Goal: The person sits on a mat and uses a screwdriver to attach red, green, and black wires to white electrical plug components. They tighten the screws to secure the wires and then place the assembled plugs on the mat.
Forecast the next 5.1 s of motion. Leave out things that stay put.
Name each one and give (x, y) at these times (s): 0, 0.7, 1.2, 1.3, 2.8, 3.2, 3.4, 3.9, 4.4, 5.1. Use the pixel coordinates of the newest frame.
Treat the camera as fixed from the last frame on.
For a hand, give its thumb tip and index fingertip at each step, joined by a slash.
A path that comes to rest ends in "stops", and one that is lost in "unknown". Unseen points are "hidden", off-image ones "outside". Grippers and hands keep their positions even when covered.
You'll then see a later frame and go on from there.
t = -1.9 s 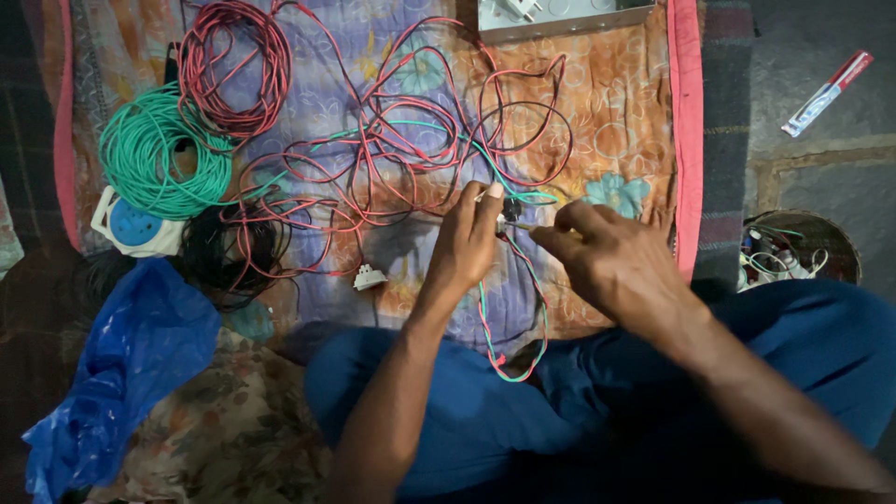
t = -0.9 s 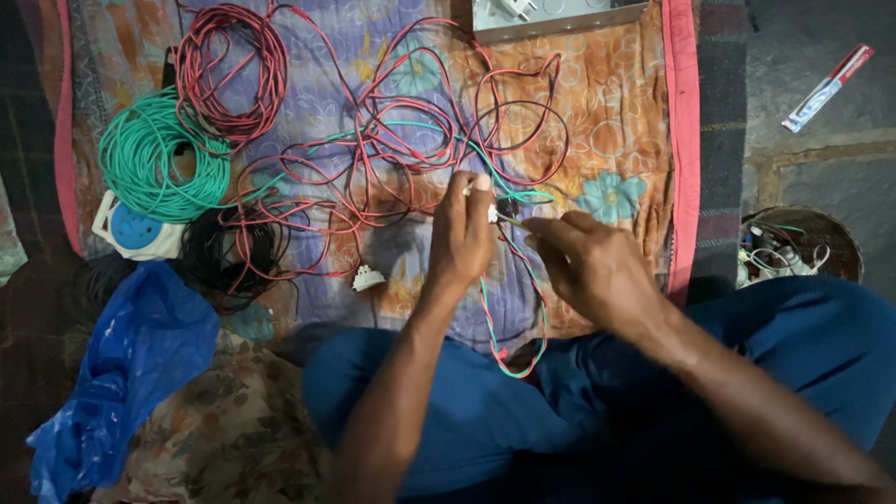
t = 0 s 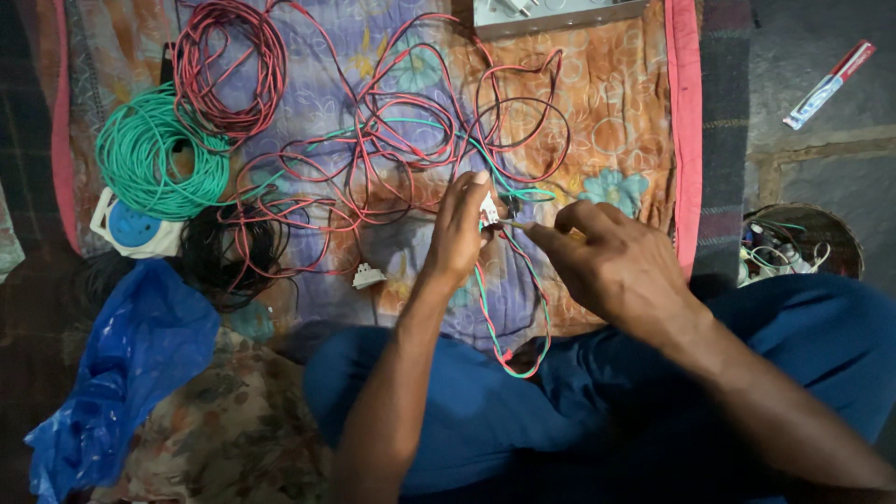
yellow-handled screwdriver: (535, 227) (527, 243) (528, 235) (525, 231) (567, 489) (513, 261) (508, 259) (538, 244) (673, 259) (543, 247)
white plug component: (489, 211) (496, 220) (498, 217) (496, 216) (436, 229) (293, 255) (291, 293) (336, 299) (394, 307) (394, 307)
white plug component: (368, 276) (368, 276) (368, 276) (368, 276) (368, 276) (368, 276) (368, 276) (360, 288) (288, 258) (356, 239)
twisted red, green and black wire: (519, 375) (521, 378) (521, 377) (521, 378) (475, 360) (445, 343) (449, 339) (457, 350) (681, 368) (501, 241)
left hand: (479, 180)/(491, 194) (487, 185)/(485, 198) (485, 186)/(483, 194) (483, 184)/(482, 193) (432, 229)/(437, 215) (310, 246)/(308, 240) (316, 282)/(315, 278) (380, 293)/(375, 264) (343, 251)/(336, 233) (401, 177)/(415, 171)
right hand: (561, 256)/(526, 229) (552, 271)/(525, 236) (543, 259)/(524, 234) (543, 254)/(523, 230) outside/(538, 482) (510, 274)/(498, 246) (507, 271)/(497, 239) (531, 259)/(520, 236) (612, 238)/(614, 221) (521, 263)/(519, 238)

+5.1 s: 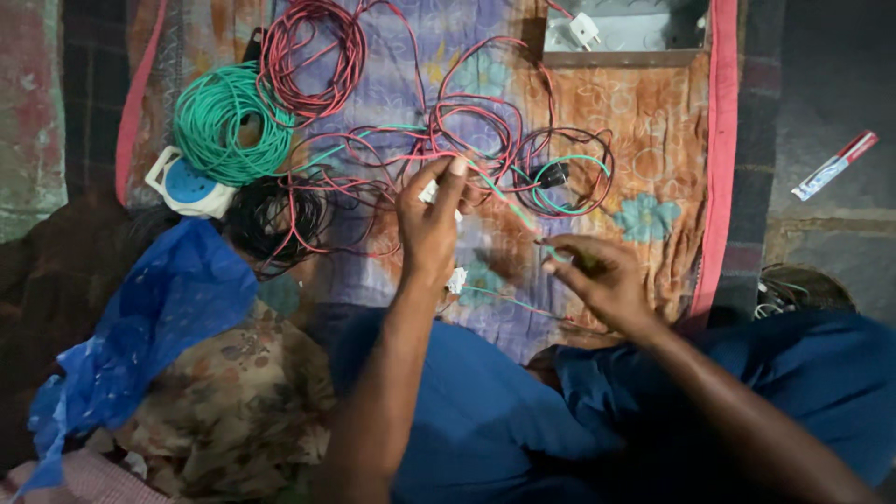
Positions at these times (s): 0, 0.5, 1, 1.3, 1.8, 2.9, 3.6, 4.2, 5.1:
yellow-handled screwdriver: (574, 255) (607, 226) (587, 236) (594, 225) (631, 201) (638, 202) (609, 224) (607, 226) (612, 219)
white plug component: (437, 199) (482, 214) (510, 225) (514, 223) (523, 227) (500, 213) (496, 215) (496, 213) (528, 232)
twisted red, green and black wire: (539, 241) (591, 304) (594, 323) (599, 319) (586, 335) (567, 345) (538, 370) (538, 377) (534, 394)
left hand: (461, 166)/(471, 164) (511, 196)/(525, 197) (542, 223)/(547, 203) (551, 228)/(550, 218) (555, 230)/(558, 218) (530, 210)/(538, 187) (522, 211)/(534, 185) (527, 208)/(533, 195) (555, 230)/(557, 219)
right hand: (551, 267)/(551, 244) (577, 232)/(572, 231) (555, 247)/(549, 234) (563, 235)/(559, 225) (596, 198)/(590, 198) (609, 206)/(598, 186) (577, 230)/(564, 214) (574, 234)/(561, 218) (575, 225)/(576, 211)

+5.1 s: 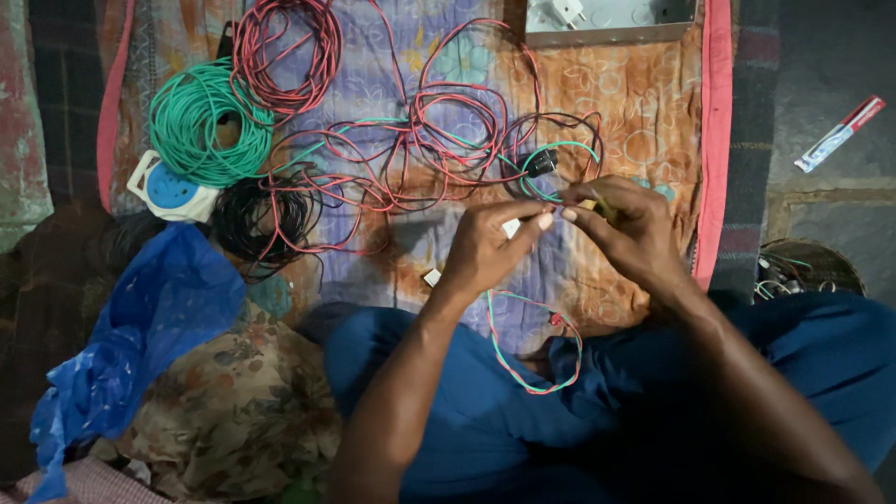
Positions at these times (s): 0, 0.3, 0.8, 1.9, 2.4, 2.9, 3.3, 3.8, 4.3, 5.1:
yellow-handled screwdriver: (605, 207) (583, 218) (595, 192) (550, 221) (574, 199) (552, 245) (541, 248) (548, 245) (558, 237) (561, 233)
white plug component: (511, 227) (517, 236) (491, 218) (497, 204) (489, 217) (483, 222) (485, 224) (503, 227) stops
left hand: (546, 221)/(548, 210) (551, 229)/(546, 215) (479, 187)/(499, 201) (483, 186)/(483, 185) (479, 185)/(494, 193) (473, 190)/(492, 200) (474, 194)/(494, 205) (495, 198)/(512, 207) stops
right hand: (567, 216)/(568, 201) (562, 214)/(564, 207) (585, 200)/(589, 190) (530, 227)/(532, 224) (566, 207)/(551, 197) (553, 258)/(540, 228) (549, 263)/(536, 239) (556, 250)/(544, 239) (554, 249)/(542, 226) (560, 243)/(558, 227)

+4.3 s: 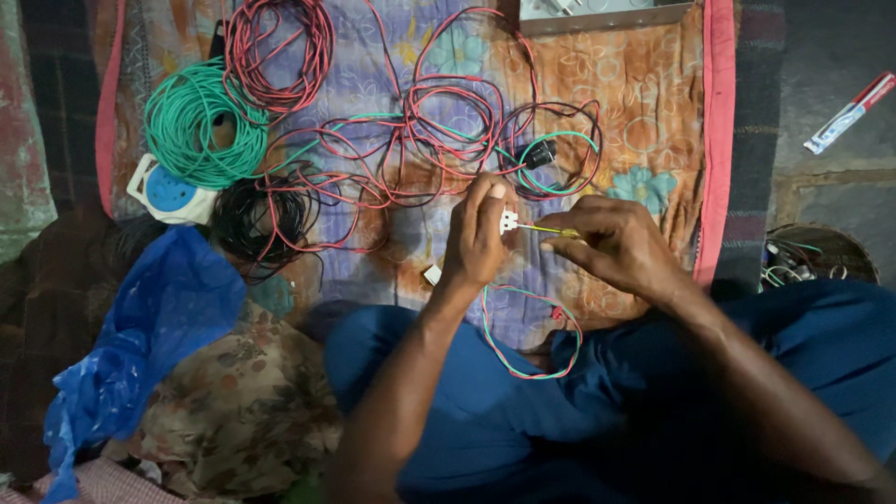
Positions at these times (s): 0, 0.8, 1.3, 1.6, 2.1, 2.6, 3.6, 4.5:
yellow-handled screwdriver: (560, 232) (563, 228) (562, 228) (559, 227) (567, 225) (567, 226) (568, 223) (524, 233)
white plug component: (507, 221) (510, 221) (512, 220) (512, 220) (512, 220) (512, 221) (512, 221) (472, 177)
left hand: (499, 191)/(510, 199) (498, 189)/(509, 199) (502, 188)/(512, 202) (503, 188)/(513, 202) (500, 187)/(511, 198) (501, 188)/(511, 200) (503, 191)/(508, 200) (487, 182)/(477, 158)
right hand: (556, 245)/(543, 221) (563, 239)/(560, 221) (565, 240)/(557, 222) (569, 234)/(557, 220) (567, 238)/(556, 220) (568, 237)/(560, 219) (574, 236)/(566, 216) (496, 243)/(505, 236)

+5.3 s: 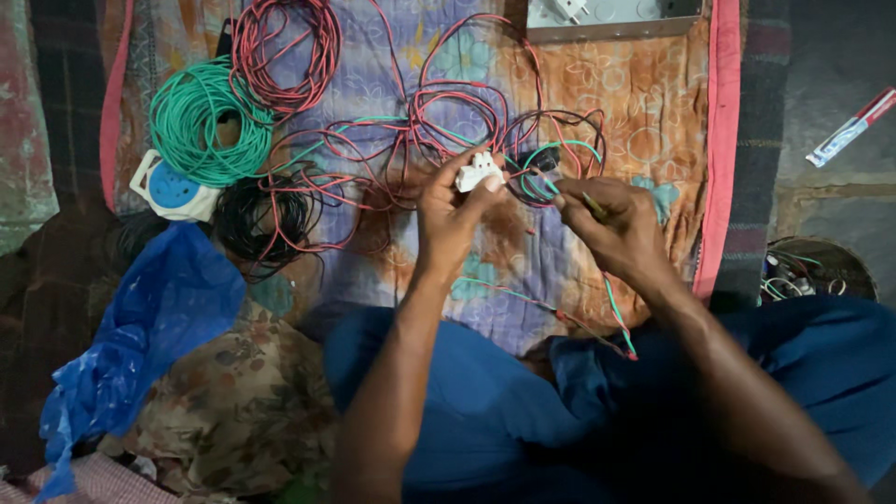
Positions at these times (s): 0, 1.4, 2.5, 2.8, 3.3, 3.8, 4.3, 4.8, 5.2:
yellow-handled screwdriver: (592, 206) (582, 214) (590, 214) (571, 231) (590, 212) (583, 220) (582, 225) (594, 208) (598, 202)
white plug component: (479, 174) (507, 188) (517, 194) (519, 197) (523, 196) (522, 199) (527, 202) stops
twisted red, green and black wire: (626, 339) (624, 340) (630, 337) (627, 332) (631, 333) (628, 337) (624, 337) (615, 345) (640, 313)
left hand: (495, 183)/(487, 149) (524, 198)/(519, 164) (529, 208)/(525, 170) (530, 211)/(525, 167) (531, 210)/(531, 169) (531, 213)/(533, 170) (533, 215)/(532, 175) (541, 215)/(537, 171) (548, 230)/(537, 175)
right hand: (560, 206)/(558, 194) (548, 211)/(549, 218) (551, 212)/(554, 197) (545, 215)/(552, 204) (551, 211)/(552, 200) stops

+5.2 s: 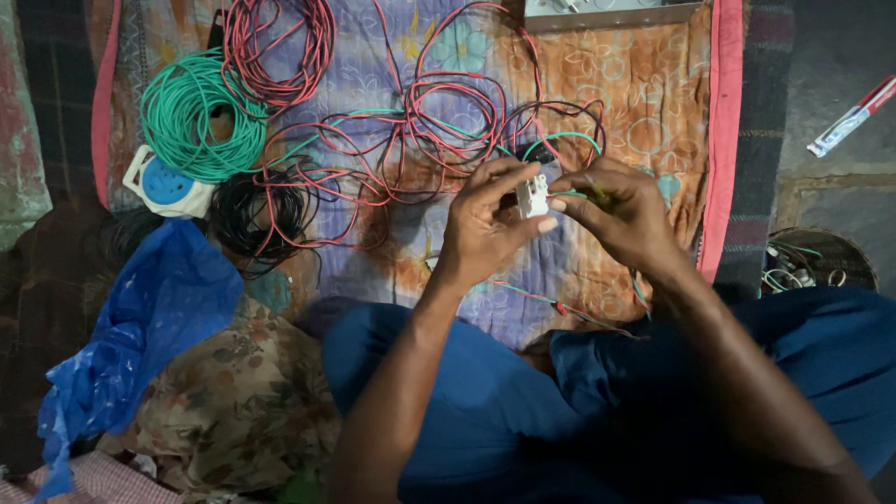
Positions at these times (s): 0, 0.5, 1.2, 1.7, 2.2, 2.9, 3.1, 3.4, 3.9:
yellow-handled screwdriver: (599, 196) (614, 199) (618, 196) (605, 207) (593, 234) (607, 208) (605, 210) (600, 215) (603, 204)
white plug component: (533, 196) (541, 206) (554, 212) (538, 195) (536, 202) (535, 203) (530, 205) (536, 211) (541, 206)
twisted red, green and black wire: (641, 308) (645, 319) (645, 321) (637, 332) (628, 327) (641, 333) (626, 335) (642, 329) (656, 327)
left hand: (549, 224)/(538, 168) (553, 222)/(556, 184) (558, 231)/(569, 189) (546, 215)/(548, 165) (542, 229)/(546, 178) (548, 228)/(543, 176) (545, 226)/(538, 178) (548, 230)/(543, 184) (541, 229)/(553, 188)
right hand: (558, 204)/(558, 191) (564, 212)/(564, 200) (577, 211)/(571, 200) (560, 206)/(561, 193) (564, 217)/(559, 197) (556, 209)/(557, 199) (558, 209)/(556, 196) (557, 212)/(558, 205) (565, 215)/(562, 217)

